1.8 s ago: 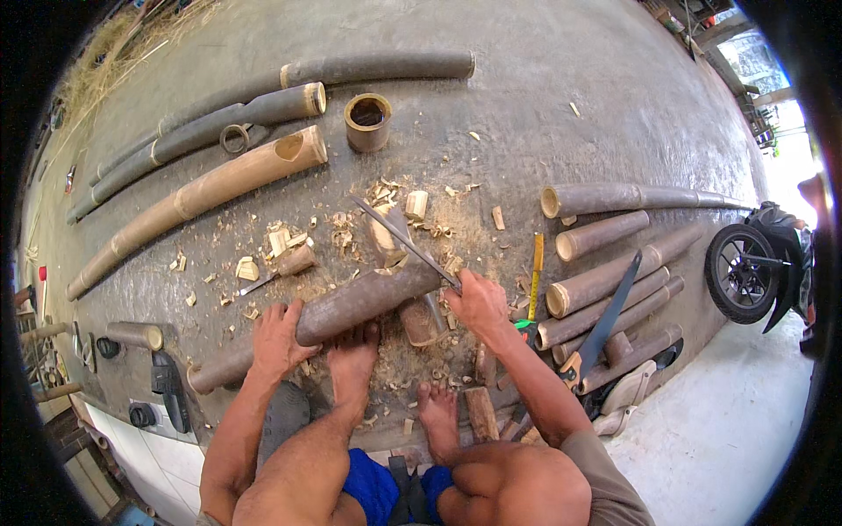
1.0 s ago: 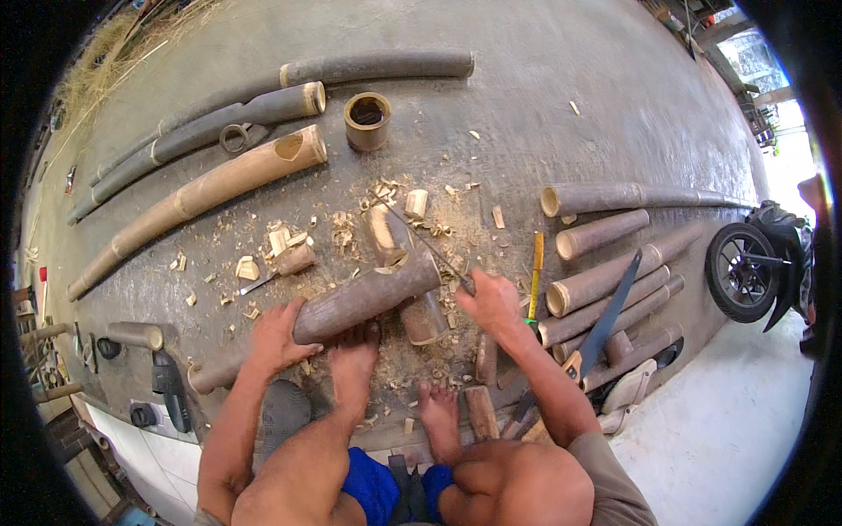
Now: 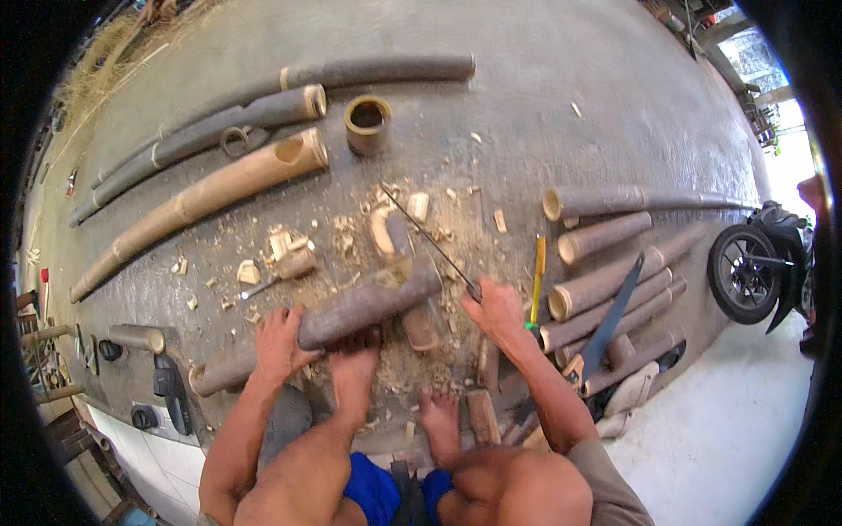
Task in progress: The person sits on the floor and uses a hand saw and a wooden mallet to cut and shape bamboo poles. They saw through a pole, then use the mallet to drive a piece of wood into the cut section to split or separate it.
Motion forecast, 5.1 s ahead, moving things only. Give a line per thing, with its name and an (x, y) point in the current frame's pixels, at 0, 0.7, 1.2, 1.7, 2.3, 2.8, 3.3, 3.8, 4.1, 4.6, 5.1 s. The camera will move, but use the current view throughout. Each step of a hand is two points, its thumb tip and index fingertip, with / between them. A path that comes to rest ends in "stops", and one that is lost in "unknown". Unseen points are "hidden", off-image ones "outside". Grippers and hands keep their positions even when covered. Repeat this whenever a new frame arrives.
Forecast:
machete: (430, 241) (408, 242) (412, 235) (453, 245) (468, 266) stops
bamboo pole with carved holes: (329, 320) (330, 319) (329, 319) (327, 321) (328, 250) (561, 175) (643, 359) (628, 365) (644, 373) (635, 376) (635, 376)
left hand: (316, 357)/(301, 310) (316, 357)/(300, 310) (317, 354)/(299, 307) (309, 357)/(288, 310) (304, 321)/(273, 253) (524, 244)/(472, 136) outside/(503, 429) outside/(285, 491) outside outside/(400, 525) (373, 508)/(370, 493)
right hand: (459, 295)/(473, 289) (448, 289)/(464, 285) (450, 289)/(463, 282) (463, 300)/(480, 300) (413, 335)/(431, 305) (447, 382)/(530, 309) (586, 412)/(598, 386) (591, 378)/(603, 384) (595, 392)/(606, 387) (506, 516)/(504, 520) outside/(477, 522)

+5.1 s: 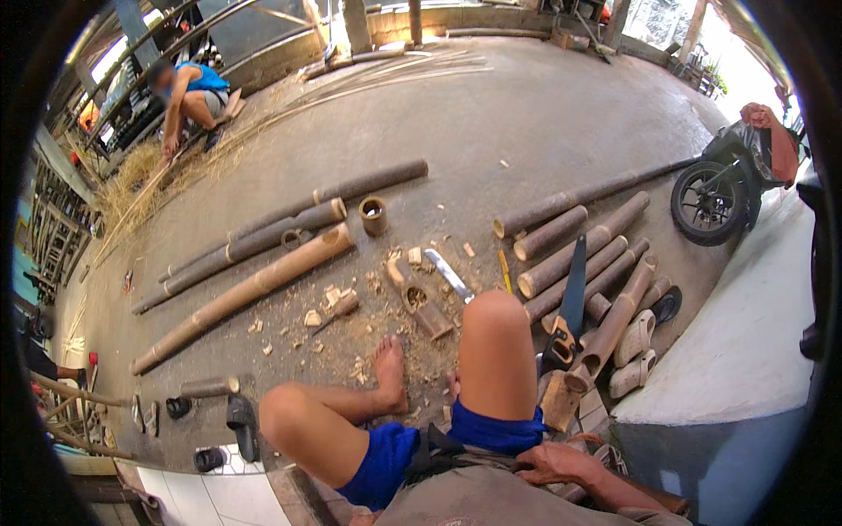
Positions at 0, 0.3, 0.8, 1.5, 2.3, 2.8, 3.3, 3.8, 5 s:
left hand: (417, 458)/(415, 452) (416, 475)/(413, 468) outside/(391, 523) (393, 508)/(395, 504) outside (375, 381)/(352, 344) (360, 376)/(347, 346) (281, 374)/(285, 349) (351, 326)/(354, 326)
right hand: (518, 475)/(517, 467) (514, 473)/(524, 469) (522, 478)/(530, 480) (503, 456)/(509, 455) (490, 307)/(493, 290) (472, 316)/(481, 306) (465, 317)/(478, 310) (562, 282)/(551, 268) (535, 262)/(537, 271)

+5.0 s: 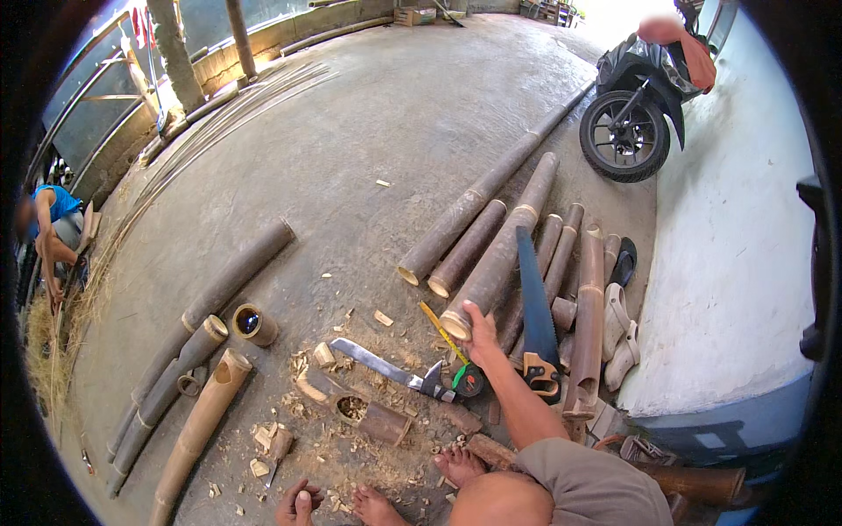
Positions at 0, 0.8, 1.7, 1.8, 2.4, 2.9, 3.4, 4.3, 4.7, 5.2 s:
brown bamboo pole with pale node ring: (505, 246) (523, 277) (250, 444) (260, 471) (298, 485) (303, 477) (302, 478) (306, 490) (310, 486) (299, 502)
short notched bamboo block: (353, 408) (353, 408) (353, 408) (353, 408) (385, 405) (397, 409) (376, 404) (392, 403) (368, 397) (368, 397)
left hand: (303, 491)/(305, 480) (322, 473)/(322, 460) (269, 440)/(275, 427) (273, 464)/(279, 451) (287, 482)/(301, 470) (293, 478)/(307, 464) (319, 478)/(329, 479) (314, 450)/(290, 438) (268, 507)/(262, 509) (231, 506)/(217, 508)
right hand: (469, 298)/(472, 300) (509, 350)/(515, 338) (414, 449)/(384, 400) (401, 443)/(374, 401) (405, 430)/(406, 392) (409, 434)/(416, 408) (406, 444)/(414, 412) (430, 436)/(433, 410) (396, 449)/(377, 426) (344, 482)/(311, 471)

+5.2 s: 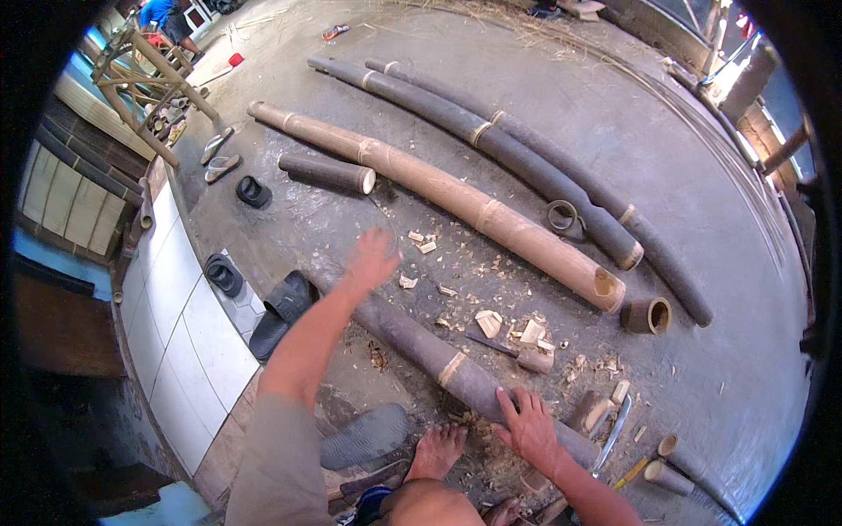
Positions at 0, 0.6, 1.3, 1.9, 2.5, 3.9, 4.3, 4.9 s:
brown bamboo pole with pale node ring: (447, 367) (451, 384) (471, 379) (471, 379) (474, 372) (479, 391) stops
short bamboo tube: (326, 172) (323, 176) (356, 269) (548, 495) outside (597, 493) (561, 477) (561, 486)
left hand: (399, 257)/(388, 235) (353, 198)/(340, 175) (258, 290)/(268, 264) (629, 410)/(623, 349) (528, 434)/(563, 403) (568, 478)/(564, 442) (553, 472)/(547, 442) (548, 489)/(541, 448)
right hand: (496, 430)/(504, 393) (493, 440)/(495, 406) (492, 416)/(525, 375) (486, 501)/(525, 473) outside (528, 516)/(564, 503) outside outside

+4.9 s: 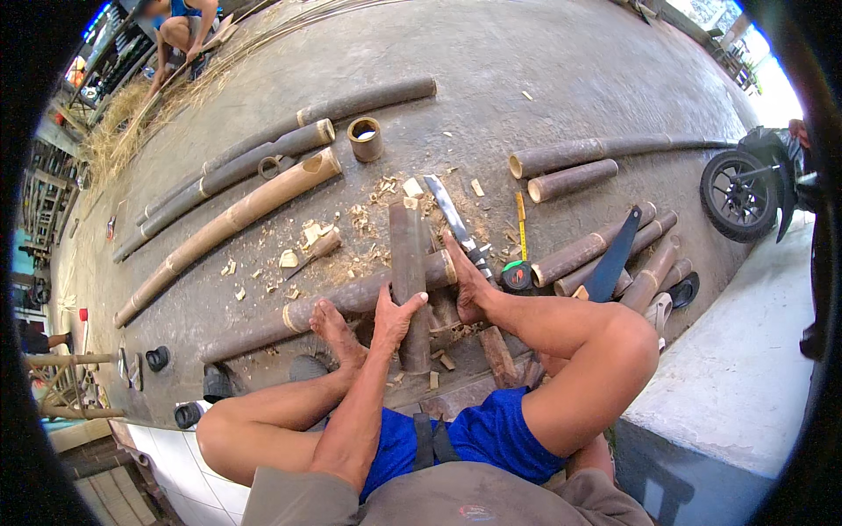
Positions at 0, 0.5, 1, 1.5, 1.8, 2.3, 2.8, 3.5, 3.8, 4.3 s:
short bamboo tube: (410, 279) (388, 276) (376, 277) (356, 290) (348, 288) (348, 291) (330, 267) (380, 279) (382, 270) (374, 200)
curved knife with wooden handle: hidden hidden hidden hidden hidden (526, 346) (525, 336) (644, 360) (712, 369) (492, 358)
left hand: (427, 294)/(399, 280) (394, 275)/(387, 271) (369, 274)/(377, 271) (344, 275)/(359, 278) (336, 267)/(357, 276) (338, 273)/(358, 281) (331, 275)/(351, 284) (380, 271)/(376, 271) (395, 267)/(371, 259) (409, 224)/(377, 202)
right hand: (602, 321)/(605, 317) (543, 342)/(551, 332) (521, 344)/(533, 332) (498, 343)/(513, 331) (505, 360)/(521, 344) (521, 370)/(538, 353) (496, 348)/(512, 337) (577, 348)/(595, 324) (722, 354)/(727, 322) (491, 327)/(482, 341)

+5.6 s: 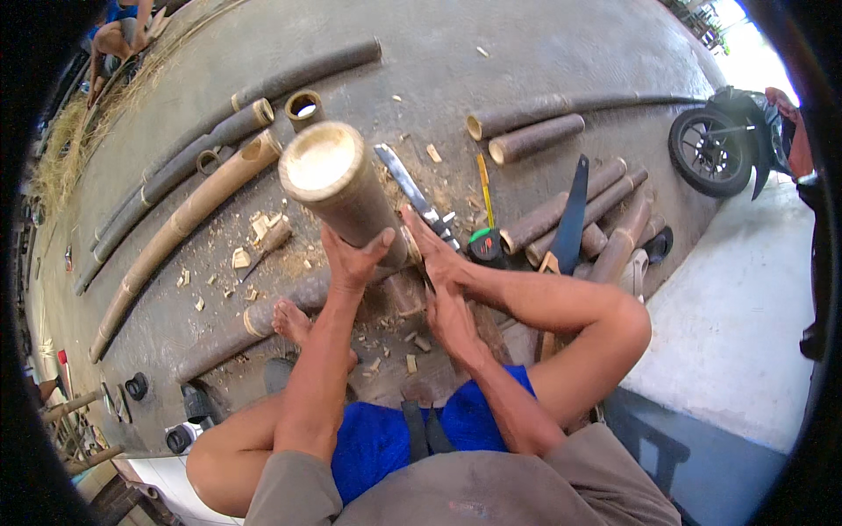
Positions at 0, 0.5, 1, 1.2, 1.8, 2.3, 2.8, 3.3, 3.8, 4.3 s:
brown bamboo pole with pale node ring: (300, 300) (300, 300) (300, 300) (300, 300) (300, 300) (291, 284) (292, 277) (306, 269) stops
short bamboo tube: (349, 195) (347, 188) (357, 186) (359, 182) (267, 269) stops
hand saw with orange handle: (570, 226) (570, 226) (570, 226) (570, 226) (570, 226) (570, 226) (570, 226) (569, 229) (570, 227) (718, 182)
curved knife with wooden handle: (432, 292) (393, 293) (390, 286) (398, 297) (388, 342) (406, 348) stops
left hand: (389, 226)/(357, 197) (393, 225)/(354, 195) (397, 224)/(358, 189) (391, 215)/(351, 181) (290, 271)/(266, 241) (368, 272)/(343, 233) (373, 260)/(348, 223) (385, 251)/(362, 210) (395, 232)/(363, 211) (397, 214)/(362, 209)
right hand: (424, 294)/(432, 295) (393, 305)/(403, 301) (387, 296)/(400, 299) (389, 314)/(399, 296) (386, 349)/(395, 332) (608, 236)/(576, 204) (432, 204)/(413, 224) (449, 203)/(422, 230) (531, 279)/(545, 246) (712, 302)/(733, 261)

